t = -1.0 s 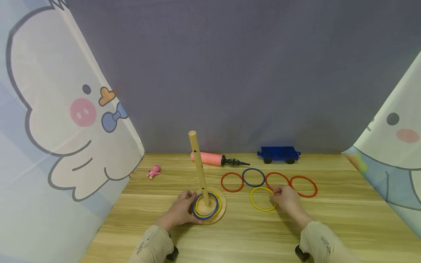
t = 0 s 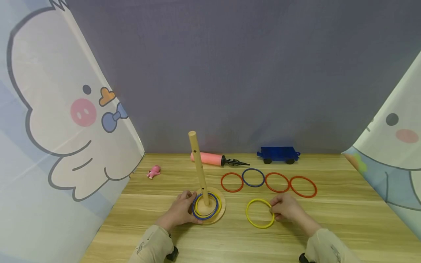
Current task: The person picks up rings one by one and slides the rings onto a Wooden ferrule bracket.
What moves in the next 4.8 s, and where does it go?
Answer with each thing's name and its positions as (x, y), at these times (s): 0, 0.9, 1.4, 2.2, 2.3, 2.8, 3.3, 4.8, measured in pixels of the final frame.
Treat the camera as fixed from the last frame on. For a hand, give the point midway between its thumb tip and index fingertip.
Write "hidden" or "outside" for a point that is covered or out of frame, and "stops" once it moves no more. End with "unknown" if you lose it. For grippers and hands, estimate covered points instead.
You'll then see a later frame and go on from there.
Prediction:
yellow plastic ring: (260, 213) (230, 209) (213, 200) (198, 160) (197, 153) (198, 153) (205, 184) (207, 204)
right hand: (273, 214) (241, 205) (225, 194) (214, 155) (213, 149) (212, 150) (216, 182) (285, 190)

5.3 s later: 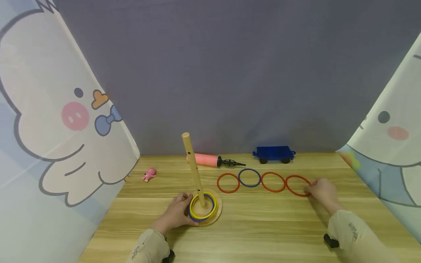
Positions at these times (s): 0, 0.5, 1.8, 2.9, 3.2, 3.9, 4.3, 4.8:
red plastic ring: (299, 186) (299, 193) (244, 212) (204, 187) (197, 169) (196, 155) (201, 178) (205, 203)
right hand: (312, 194) (319, 202) (256, 210) (218, 182) (213, 163) (211, 153) (215, 177) (214, 201)

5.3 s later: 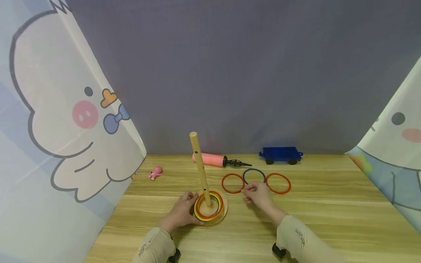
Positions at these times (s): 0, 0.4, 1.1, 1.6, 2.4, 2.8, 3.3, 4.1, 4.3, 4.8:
red plastic ring: (278, 183) (278, 183) (280, 192) (278, 202) (249, 214) (228, 210) (208, 184) (203, 147) (203, 147) (202, 160)
right hand: (244, 194) (280, 187) (297, 198) (293, 206) (261, 213) (240, 205) (223, 180) (218, 146) (217, 148) (217, 160)

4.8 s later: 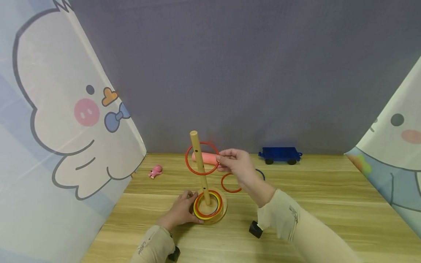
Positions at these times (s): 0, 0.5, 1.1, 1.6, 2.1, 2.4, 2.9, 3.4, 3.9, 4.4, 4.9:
red plastic ring: (202, 159) (208, 192) (208, 202) stops
blue plastic ring: (254, 178) (254, 178) (254, 178) (253, 177) (254, 187) (255, 194) (248, 208) (233, 212) (217, 206) (206, 188) (197, 157)
right hand: (217, 159) (219, 192) (237, 191) (263, 184) (268, 193) (269, 198) (260, 209) (244, 209) (229, 200) (220, 182) (214, 150)

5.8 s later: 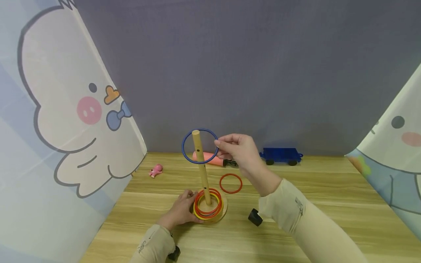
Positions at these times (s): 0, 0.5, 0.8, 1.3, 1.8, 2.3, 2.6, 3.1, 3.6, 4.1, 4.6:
blue plastic ring: (200, 146) (205, 167) (208, 190) (210, 193) stops
red plastic ring: (230, 183) (230, 183) (230, 183) (230, 183) (231, 183) (238, 191) (242, 195) (241, 203) (231, 205) (214, 198) (203, 173)
right hand: (215, 144) (217, 164) (218, 188) (226, 192) (242, 192) (250, 194) (253, 197) (252, 203) (240, 201) (225, 192) (216, 167)

